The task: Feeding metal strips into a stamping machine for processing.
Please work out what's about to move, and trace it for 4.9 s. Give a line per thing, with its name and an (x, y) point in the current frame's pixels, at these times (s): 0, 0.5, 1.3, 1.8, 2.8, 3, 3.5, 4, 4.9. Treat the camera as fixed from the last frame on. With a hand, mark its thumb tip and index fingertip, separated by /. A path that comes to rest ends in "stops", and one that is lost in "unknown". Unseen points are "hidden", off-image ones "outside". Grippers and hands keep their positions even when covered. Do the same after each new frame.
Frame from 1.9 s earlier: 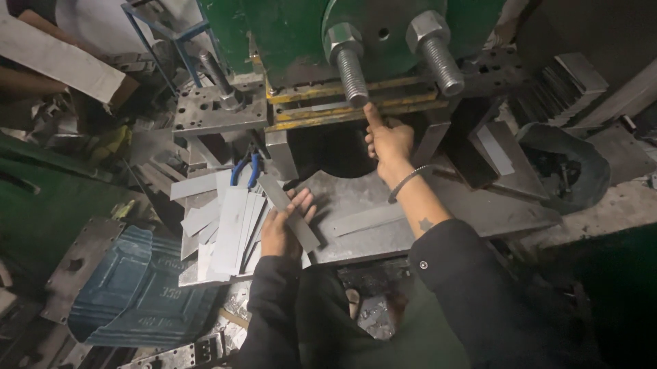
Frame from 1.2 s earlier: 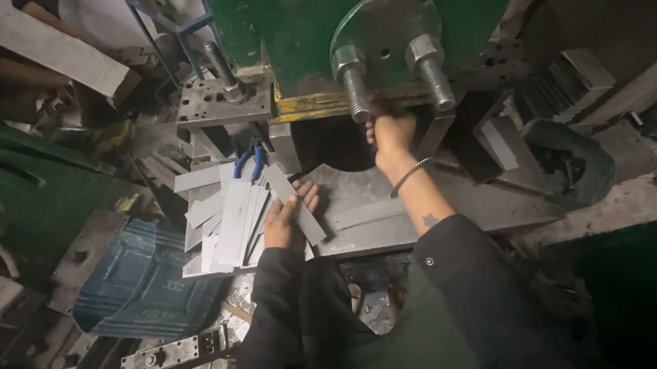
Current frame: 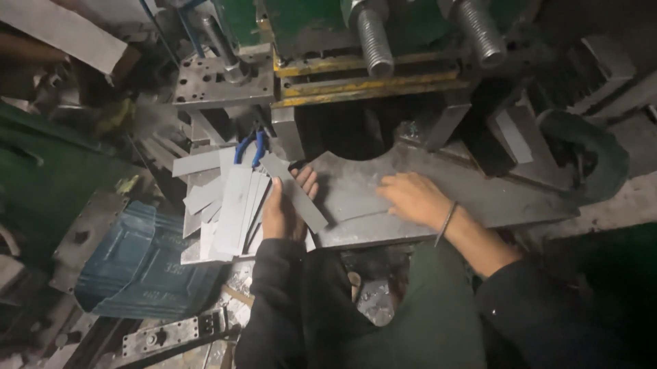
stack of punched metal strips: (370, 207) (373, 207) (385, 202) (385, 205) (394, 210) (393, 206) (387, 205) (382, 206) (376, 210)
small bunch of metal strips: (295, 193) (294, 192) (325, 191) (318, 185) (317, 222) (315, 220) (339, 192) (313, 189) (305, 190)
left hand: (274, 179)/(296, 169) (275, 178)/(296, 169) (333, 207)/(332, 208) (329, 203)/(324, 195) (356, 208)/(352, 201) (353, 201)/(352, 190) (345, 211)/(335, 203) (328, 202)/(320, 201) (316, 200)/(317, 199)
right hand: (390, 212)/(377, 189) (350, 223)/(346, 199) (432, 203)/(423, 190) (429, 200)/(421, 174) (420, 217)/(405, 193) (424, 216)/(409, 186) (434, 203)/(422, 186) (433, 203)/(421, 188) (412, 202)/(418, 179)

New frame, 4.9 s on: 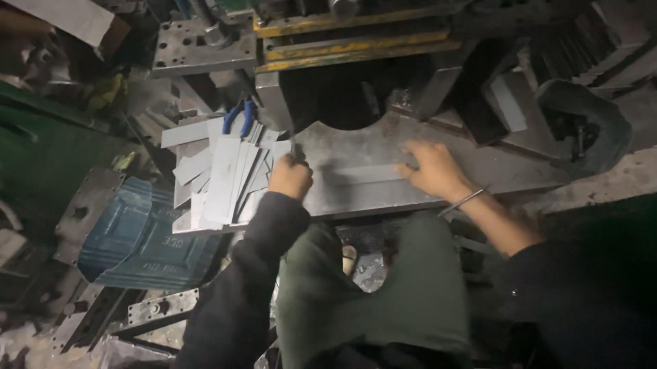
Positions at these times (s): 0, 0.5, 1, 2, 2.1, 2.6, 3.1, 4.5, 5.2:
stack of punched metal strips: (361, 174) (334, 179) (350, 166) stops
small bunch of metal strips: (294, 157) (263, 196) (296, 182) (287, 174) (287, 173) (287, 174) (287, 173) (285, 176) (283, 180)
grey metal strip: hidden hidden (316, 184) (342, 41) (343, 41) (347, 39) hidden hidden hidden
grey metal strip: hidden hidden hidden hidden hidden hidden hidden (308, 179) (329, 44)
left hand: (304, 167)/(306, 166) (256, 182)/(272, 175) (315, 171)/(311, 175) (283, 162)/(292, 158) (283, 162)/(293, 158) (284, 163)/(290, 157) (284, 162)/(290, 157) (300, 169)/(304, 173) (283, 161)/(297, 159)
right hand: (402, 170)/(409, 146) (355, 188)/(346, 162) (323, 181)/(326, 181) (365, 50)/(366, 47) (359, 55)/(362, 50) (364, 39)/(369, 42) (371, 53)/(376, 48) (317, 187)/(319, 187) (354, 49)/(350, 52)

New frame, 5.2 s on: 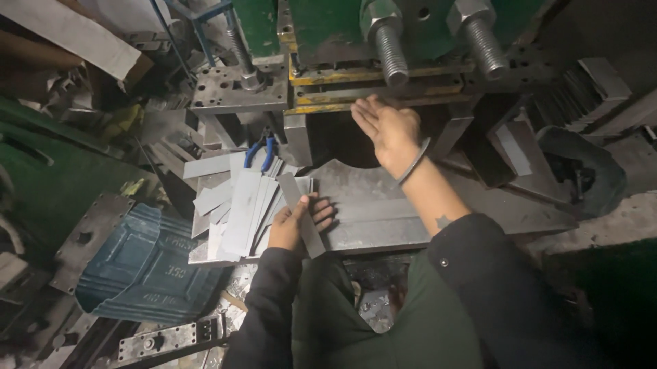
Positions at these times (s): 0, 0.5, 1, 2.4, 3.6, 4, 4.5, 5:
small bunch of metal strips: (302, 215) (300, 213) (300, 213) (346, 216) (365, 91) (369, 95) (375, 100) (379, 208)
grey metal strip: (351, 94) (363, 89) (365, 88) hidden hidden hidden hidden hidden
left hand: (303, 198)/(315, 196) (301, 195)/(313, 194) (298, 198)/(303, 195) (347, 205)/(351, 197) (312, 204)/(315, 199) (313, 204)/(315, 199) (310, 205)/(313, 200) (347, 221)/(346, 194)
right hand: (373, 99)/(370, 101) (377, 92)/(379, 99) (379, 93)/(382, 108) (352, 224)/(348, 226) (382, 92)/(386, 97) (384, 97)/(387, 99) (391, 107)/(386, 108) (386, 219)/(389, 224)

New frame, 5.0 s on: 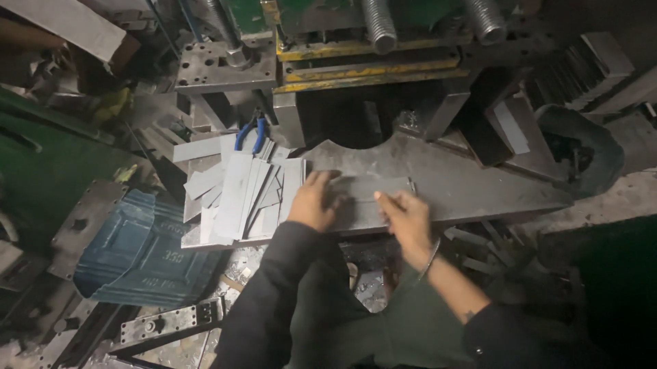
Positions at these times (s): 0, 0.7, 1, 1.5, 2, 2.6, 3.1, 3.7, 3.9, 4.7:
stack of punched metal strips: (370, 190) (375, 191) (378, 191) (379, 193) (383, 195) (369, 201) (367, 202) (364, 191) (367, 190) (368, 195)
left hand: (339, 199)/(338, 172) (336, 200)/(321, 172) (331, 197)/(320, 191) (337, 206)/(321, 180) (340, 203)/(352, 185) (330, 219)/(324, 189) (324, 209)/(320, 205) (323, 198)/(313, 183) (334, 199)/(343, 175) (328, 200)/(337, 183)
right hand: (379, 197)/(382, 203) (409, 197)/(416, 169) (424, 198)/(411, 181) (423, 202)/(413, 179) (412, 211)/(401, 184) (475, 226)/(458, 182) (426, 212)/(417, 193) (418, 198)/(412, 180) (398, 205)/(394, 168) (407, 201)/(394, 176)

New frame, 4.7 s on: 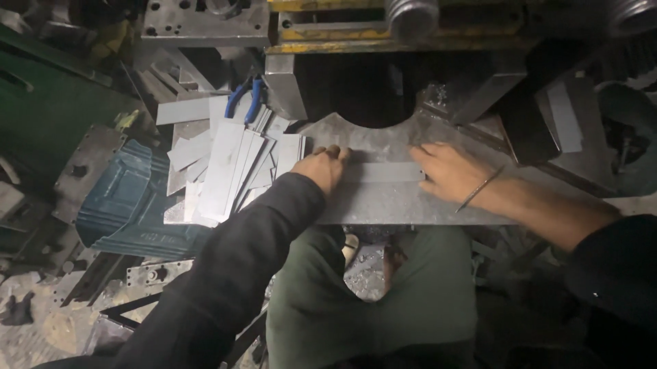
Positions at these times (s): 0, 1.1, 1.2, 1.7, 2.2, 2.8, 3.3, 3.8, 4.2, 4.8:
stack of punched metal strips: (378, 172) (377, 164) (379, 164) (379, 159) (366, 163) (350, 171) (332, 180) stops
bunch of blank metal strips: hidden hidden hidden (289, 148) (289, 148) (289, 146) (286, 159) (288, 171) (279, 172) (283, 168)
left hand: (332, 170)/(345, 151) (328, 163)/(316, 155) (327, 163)/(315, 152) (323, 161)/(308, 155) (322, 187)/(311, 149) (292, 166)/(278, 147) (296, 187)/(255, 154) (296, 223)/(294, 222) (285, 204)/(241, 183) (295, 214)/(270, 190)
right hand: (423, 182)/(412, 152) (446, 175)/(436, 151) (450, 176)/(441, 151) (446, 167)/(435, 155) (387, 172)/(385, 138) (374, 173)/(372, 137) (341, 157)/(337, 124) (304, 130)/(292, 118) (300, 146)/(269, 147) (283, 141)/(279, 141)

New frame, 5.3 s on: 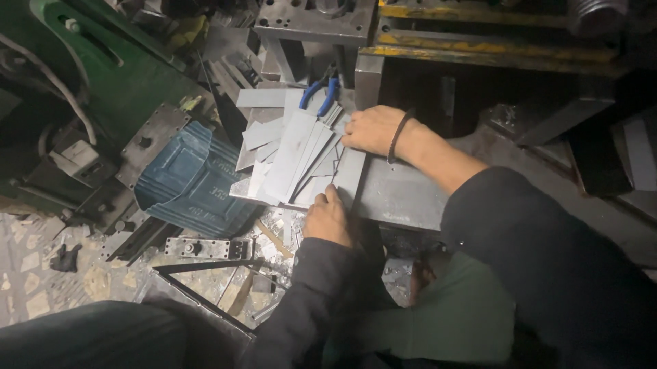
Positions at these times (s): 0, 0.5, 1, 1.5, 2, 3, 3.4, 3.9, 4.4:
bunch of blank metal strips: (350, 172) (350, 176) (349, 179) (352, 157) (350, 152) (372, 181) (352, 164) (357, 166) (356, 170)
grey metal strip: hidden hidden hidden hidden hidden (401, 195) (485, 52) (473, 24) (460, 30)
left hand: (351, 222)/(331, 194) (318, 204)/(334, 212) (322, 195)/(346, 192) (361, 181)/(336, 158) (352, 170)/(336, 163) (390, 197)/(389, 190) (353, 161)/(362, 157) (359, 162)/(368, 150) (352, 163)/(365, 153)
right hand: (358, 143)/(356, 144) (378, 139)/(361, 128) (374, 145)/(362, 131) (427, 154)/(408, 125) (492, 206)/(469, 175) (410, 189)/(408, 189) (492, 71)/(489, 73) (488, 47)/(489, 50) (492, 47)/(498, 46)

